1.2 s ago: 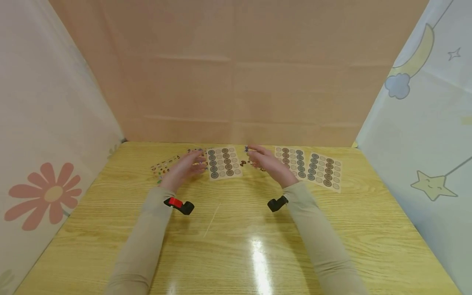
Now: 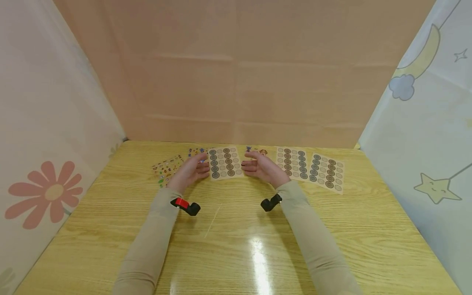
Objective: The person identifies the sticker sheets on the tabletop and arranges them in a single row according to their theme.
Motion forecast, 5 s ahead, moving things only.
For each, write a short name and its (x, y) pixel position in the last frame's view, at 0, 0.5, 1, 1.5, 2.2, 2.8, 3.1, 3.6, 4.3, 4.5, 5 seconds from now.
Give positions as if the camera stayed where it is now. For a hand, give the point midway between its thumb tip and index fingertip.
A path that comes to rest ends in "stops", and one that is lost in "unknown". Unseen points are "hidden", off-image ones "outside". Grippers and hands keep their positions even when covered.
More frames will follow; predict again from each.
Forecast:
kraft sheet of round stickers: (225, 163) (225, 163) (225, 163) (225, 165) (225, 166) (223, 173) (219, 178) (204, 193) (174, 215) (167, 217) (157, 219)
left hand: (208, 156) (206, 156) (206, 157) (208, 162) (209, 164) (206, 171) (202, 178) (185, 193) (153, 214) (148, 217) (139, 219)
right hand: (251, 155) (250, 155) (251, 156) (251, 156) (247, 163) (241, 171) (236, 177) (223, 191) (197, 206) (190, 210) (183, 213)

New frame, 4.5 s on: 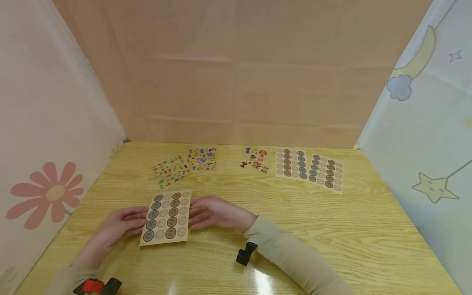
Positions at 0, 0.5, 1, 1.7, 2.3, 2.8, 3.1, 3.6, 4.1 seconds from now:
kraft sheet of round stickers: (167, 216) (157, 218) (152, 219) stops
left hand: (148, 217) (139, 219) (134, 219) (130, 219) (130, 219) (129, 220) (130, 215) (157, 203) (191, 200)
right hand: (190, 209) (183, 213) (179, 211) (178, 210) (178, 211) (178, 211) (181, 210) (198, 197) (235, 184)

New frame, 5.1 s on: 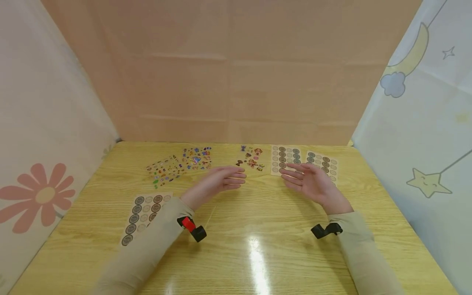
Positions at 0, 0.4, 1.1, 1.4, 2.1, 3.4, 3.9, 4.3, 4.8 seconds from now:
kraft sheet of round stickers: (287, 161) (287, 161) (287, 161) (287, 161) (286, 161) (286, 167) (289, 170) (284, 169) (267, 171)
left hand: (244, 171) (256, 170) (271, 163) (274, 159) (274, 158) (278, 172) (278, 173) (272, 172) (255, 165)
right hand: (298, 164) (310, 163) (320, 158) (321, 156) (318, 155) (310, 165) (310, 168) (307, 167) (291, 172)

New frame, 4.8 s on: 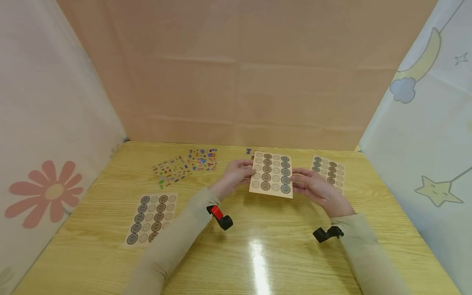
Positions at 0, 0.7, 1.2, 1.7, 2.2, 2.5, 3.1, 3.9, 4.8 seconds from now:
kraft sheet of round stickers: (272, 174) (246, 188) (229, 201) (211, 214) (199, 216) (197, 216) stops
left hand: (260, 167) (232, 184) (214, 198) (192, 204) (177, 204) (172, 204) (170, 204) stops
right hand: (296, 175) (270, 189) (252, 199) (236, 209) (225, 207) (222, 208) stops

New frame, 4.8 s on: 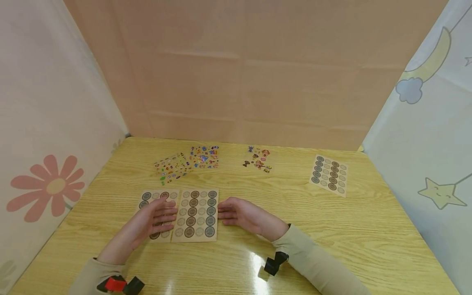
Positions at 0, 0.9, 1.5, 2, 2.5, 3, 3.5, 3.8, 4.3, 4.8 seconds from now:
left hand: (171, 202) (169, 203) (177, 201) (214, 195) (259, 184) (288, 178) (303, 175) (308, 170) (311, 169) (313, 170)
right hand: (222, 209) (221, 210) (225, 207) (247, 195) (291, 183) (333, 183) (356, 179) (361, 180) stops

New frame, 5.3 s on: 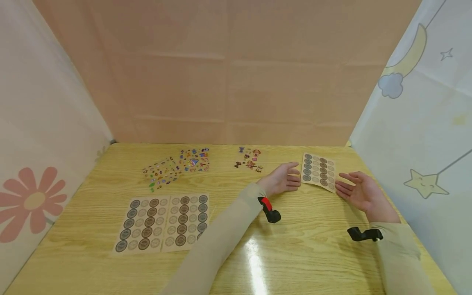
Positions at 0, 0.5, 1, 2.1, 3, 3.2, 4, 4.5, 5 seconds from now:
kraft sheet of round stickers: (319, 171) (316, 173) (314, 172) (301, 180) (271, 191) (264, 195) (247, 214) (241, 219) (235, 218)
left hand: (304, 169) (300, 173) (299, 175) (291, 178) (257, 190) (249, 196) (230, 214) (223, 217) (218, 215)
right hand: (351, 174) (350, 174) (344, 176) (325, 185) (293, 188) (286, 191) (269, 208) (267, 209) (263, 210)

